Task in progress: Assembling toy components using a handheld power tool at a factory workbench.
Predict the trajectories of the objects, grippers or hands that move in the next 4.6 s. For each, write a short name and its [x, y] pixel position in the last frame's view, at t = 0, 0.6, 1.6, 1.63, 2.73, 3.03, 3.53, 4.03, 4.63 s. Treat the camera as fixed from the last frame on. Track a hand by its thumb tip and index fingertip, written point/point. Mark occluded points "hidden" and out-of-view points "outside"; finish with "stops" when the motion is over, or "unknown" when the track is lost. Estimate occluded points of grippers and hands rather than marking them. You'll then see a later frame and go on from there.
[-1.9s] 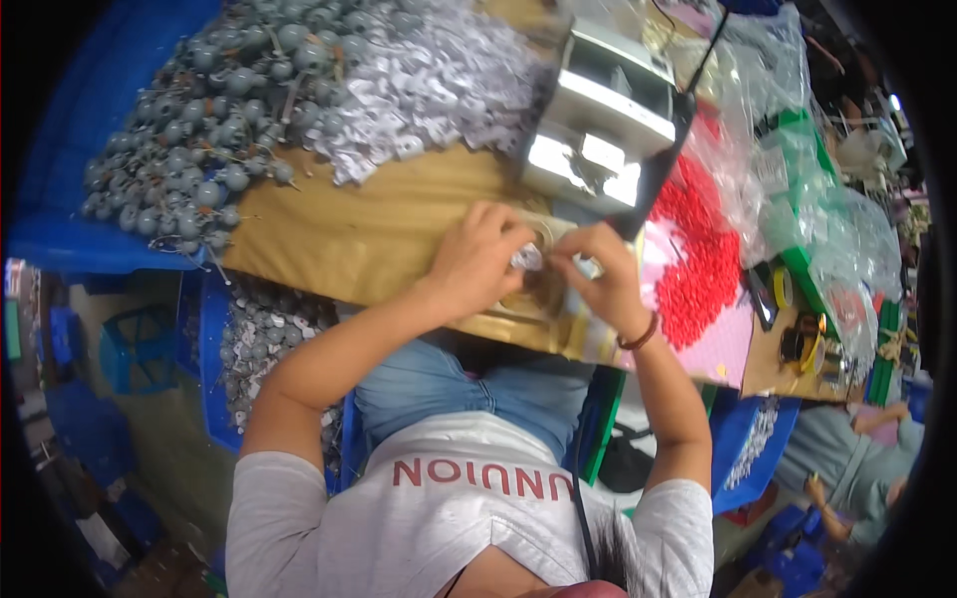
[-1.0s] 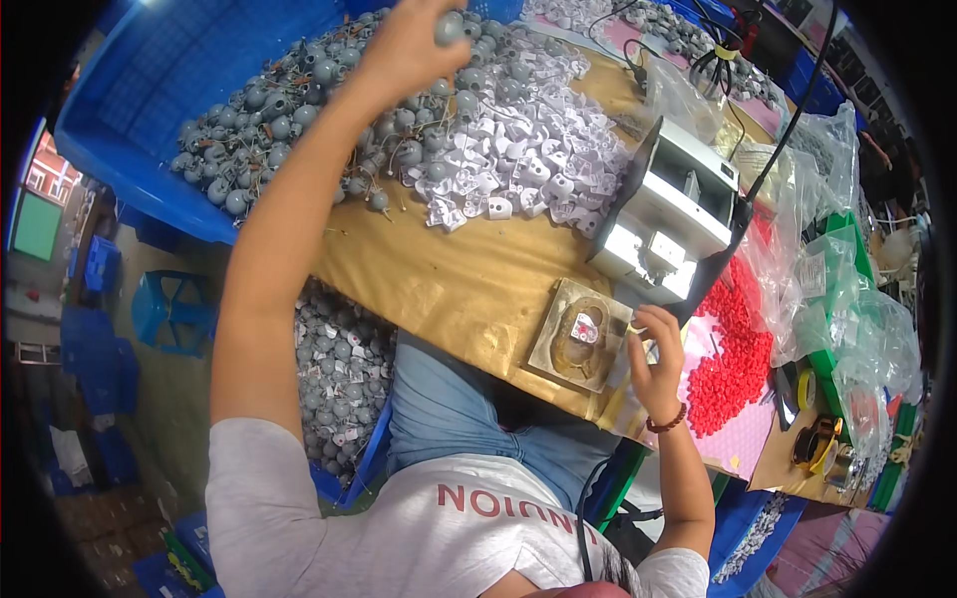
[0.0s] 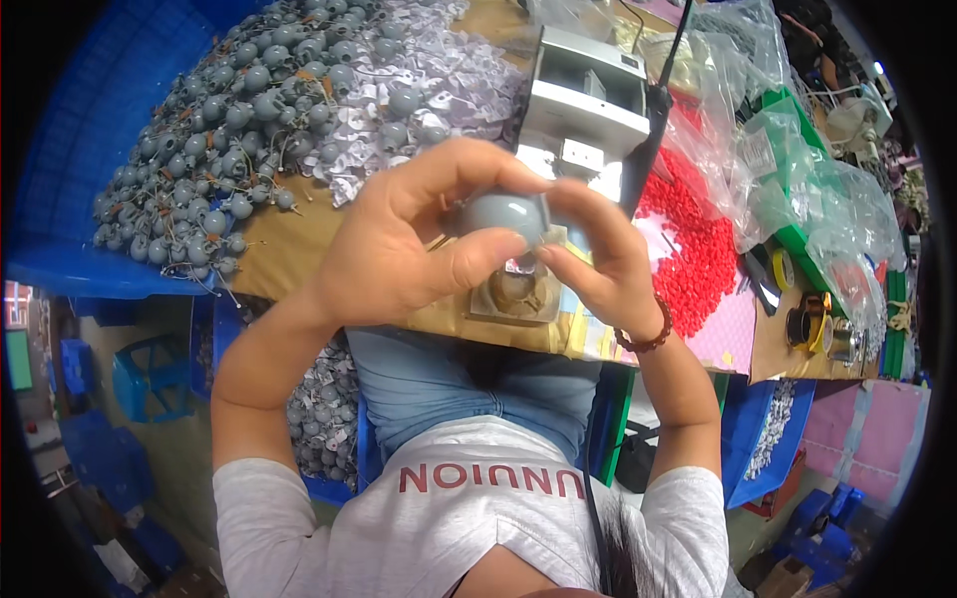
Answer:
black electric screwdriver: [646, 147] [646, 147] [646, 147] [646, 147] [646, 147] [645, 160] [642, 95] [617, 158] [627, 206]
grey round toy body with cords: [501, 220] [482, 307] [581, 267] [583, 264] [526, 246] [529, 244] [530, 245] [527, 248] [522, 250]
left hand: [508, 249]/[527, 190] [488, 320]/[493, 295] [501, 294]/[523, 262] [500, 293]/[523, 262] [516, 271]/[521, 243] stops
right hand: [537, 254]/[543, 190] [534, 278]/[519, 259] [581, 283]/[583, 261] [580, 278]/[584, 256] [586, 217]/[610, 180] [636, 162]/[656, 152] [584, 97]/[602, 100] [545, 175]/[567, 165] [532, 230]/[557, 192]

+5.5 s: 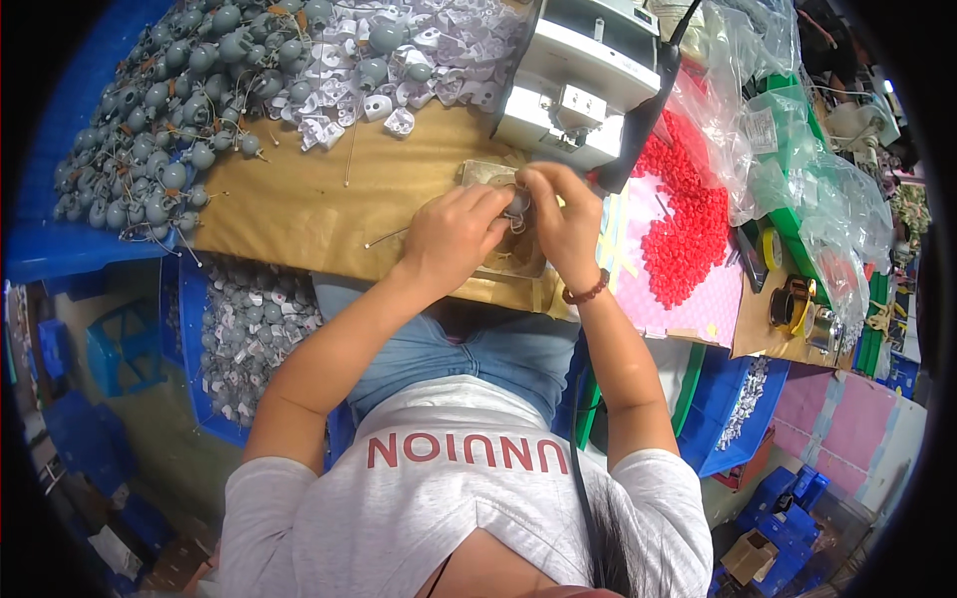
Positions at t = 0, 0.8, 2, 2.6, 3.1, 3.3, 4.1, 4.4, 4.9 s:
grey round toy body with cords: [387, 34] [387, 34] [387, 34] [387, 34] [387, 34] [387, 34] [392, 36] [437, 47] [361, 41]
grey round toy body with cords: [372, 70] [372, 70] [372, 70] [372, 70] [372, 70] [372, 70] [423, 104] [451, 125] [404, 90]
white plastic toy shell: hidden hidden hidden hidden [424, 169] [503, 217] stops
left hand: [503, 226]/[507, 197] [494, 236]/[499, 204] [504, 242]/[508, 211] [312, 255]/[316, 225] [426, 183]/[429, 160] [495, 231]/[503, 205] [386, 53]/[389, 23] [428, 78]/[422, 27] [376, 69]/[369, 42]
right hand: [529, 178]/[529, 170] [530, 160]/[515, 165] [525, 166]/[517, 164] [642, 176]/[642, 172] [637, 177]/[638, 171] [639, 178]/[645, 172] [523, 226]/[523, 199] [537, 167]/[544, 135] [519, 151]/[517, 132]

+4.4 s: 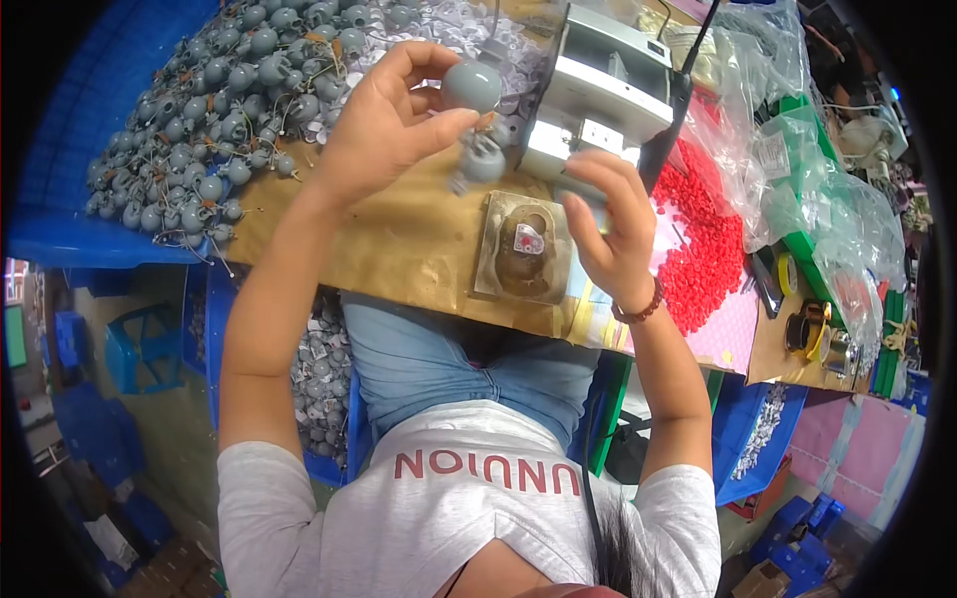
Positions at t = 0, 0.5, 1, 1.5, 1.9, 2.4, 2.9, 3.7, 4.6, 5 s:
grey round toy body with cords: [471, 87] [399, 74] [435, 123] [495, 282] [505, 287] hidden hidden [591, 238] [537, 226] [540, 223]
grey round toy body with cords: [481, 158] [438, 122] [442, 142] [446, 161] stops
left hand: [462, 114]/[455, 64] [412, 101]/[404, 74] [428, 167]/[455, 86] [469, 267]/[507, 267] [533, 344]/[518, 297] [494, 269]/[510, 248] [503, 269]/[526, 237] [506, 266]/[527, 244] [507, 264]/[521, 248] [525, 250]/[532, 215]
right hand: [560, 199]/[567, 170] [544, 184]/[542, 166] [520, 183]/[538, 131] [552, 244]/[546, 233] [546, 251]/[535, 240] [551, 262]/[543, 250] [564, 257]/[544, 240] [600, 245]/[598, 223] [542, 243]/[536, 210] [539, 240]/[540, 212]

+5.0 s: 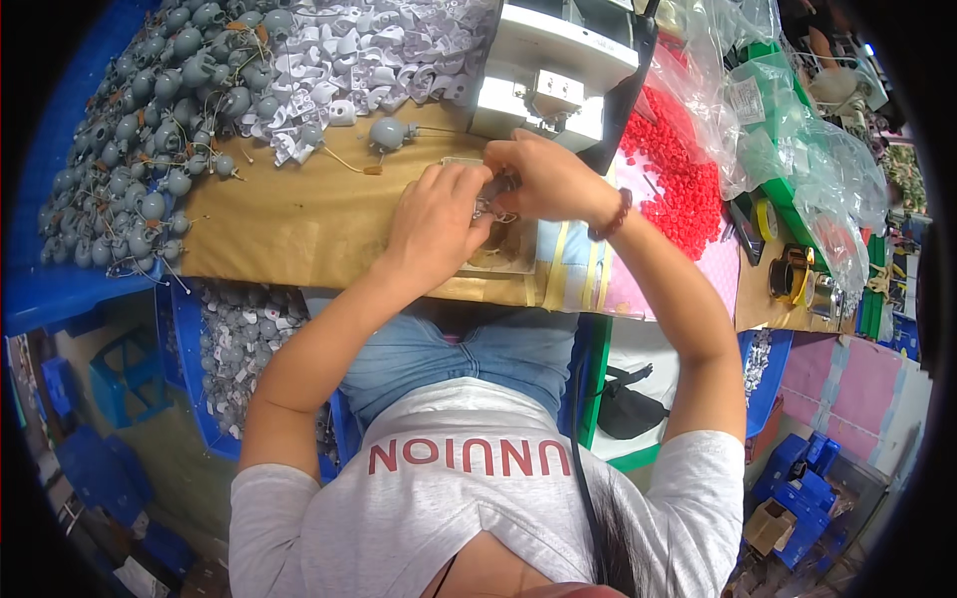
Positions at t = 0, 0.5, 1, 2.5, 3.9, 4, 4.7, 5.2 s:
black electric screwdriver: [627, 94] [627, 94] [742, 78] [636, 147] [626, 87] stops
right hand: [499, 205]/[496, 175] [625, 106]/[651, 82] [646, 43]/[672, 49] [504, 167]/[568, 97] [505, 163]/[502, 166] [504, 160]/[501, 164] [512, 139]/[512, 142] [514, 138]/[516, 144]

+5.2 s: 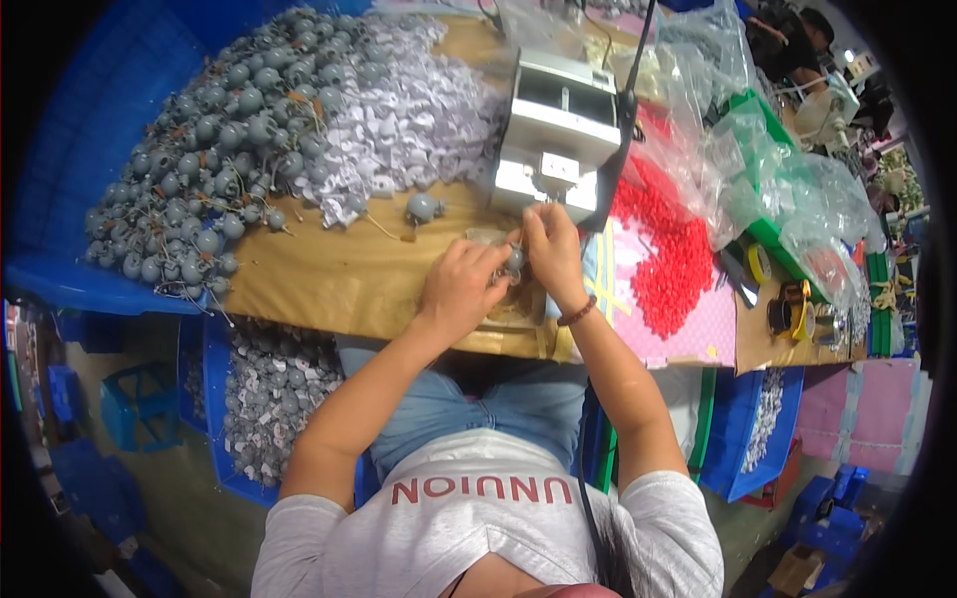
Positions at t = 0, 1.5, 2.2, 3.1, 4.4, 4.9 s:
grey round toy body with cords: [422, 208] [422, 208] [422, 208] [419, 208] [475, 304] [478, 290]
white plastic toy shell: hidden [389, 205] [507, 286] [501, 269] stops
left hand: [503, 283]/[506, 256] [390, 225]/[390, 200] [501, 295]/[509, 280] [424, 222]/[411, 191] [460, 280]/[481, 279] [495, 304]/[481, 271]
right hand: [525, 212]/[527, 218] [637, 243]/[633, 233] [556, 270]/[561, 264] [512, 283]/[510, 272] [527, 291]/[520, 261] [523, 286]/[507, 273]

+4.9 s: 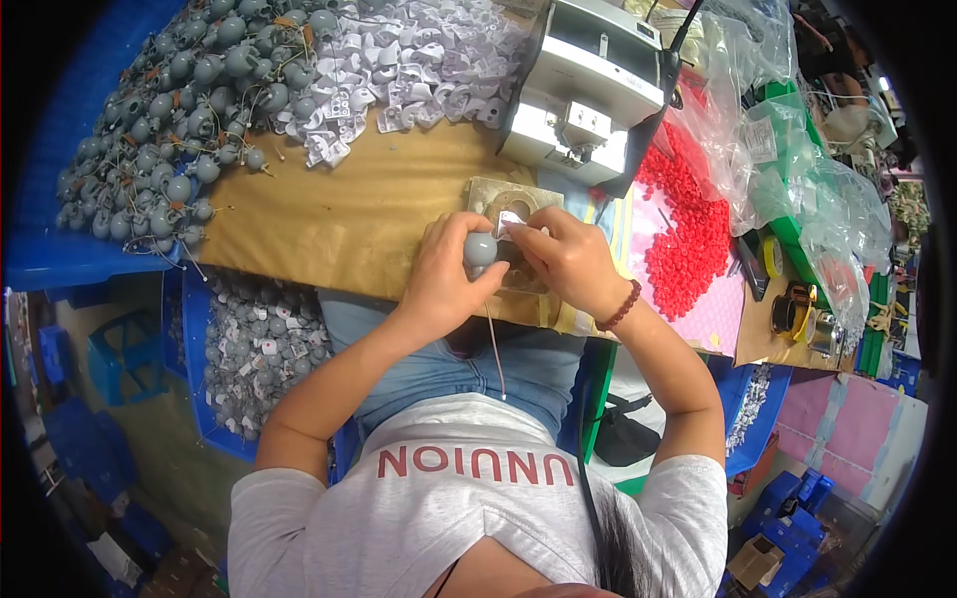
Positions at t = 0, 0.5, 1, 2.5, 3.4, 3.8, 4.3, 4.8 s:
black electric screwdriver: [648, 126] [648, 126] [648, 126] [648, 126] [669, 50] [636, 117] [646, 184] [678, 148]
grey round toy body with cords: [478, 250] [530, 246] [578, 244] hidden [522, 213] stops
left hand: [495, 265]/[483, 227] [479, 248]/[500, 221] [487, 252]/[516, 232] [510, 243]/[518, 208] [507, 237]/[515, 208] [510, 237]/[512, 211] [508, 239]/[512, 212] [509, 232]/[510, 200]
right hand: [529, 248]/[513, 232] [534, 261]/[517, 236] [582, 268]/[579, 234] [535, 212]/[557, 174] [612, 49]/[635, 25] [540, 140]/[569, 123] [532, 196]/[568, 139] [601, 144]/[624, 136]

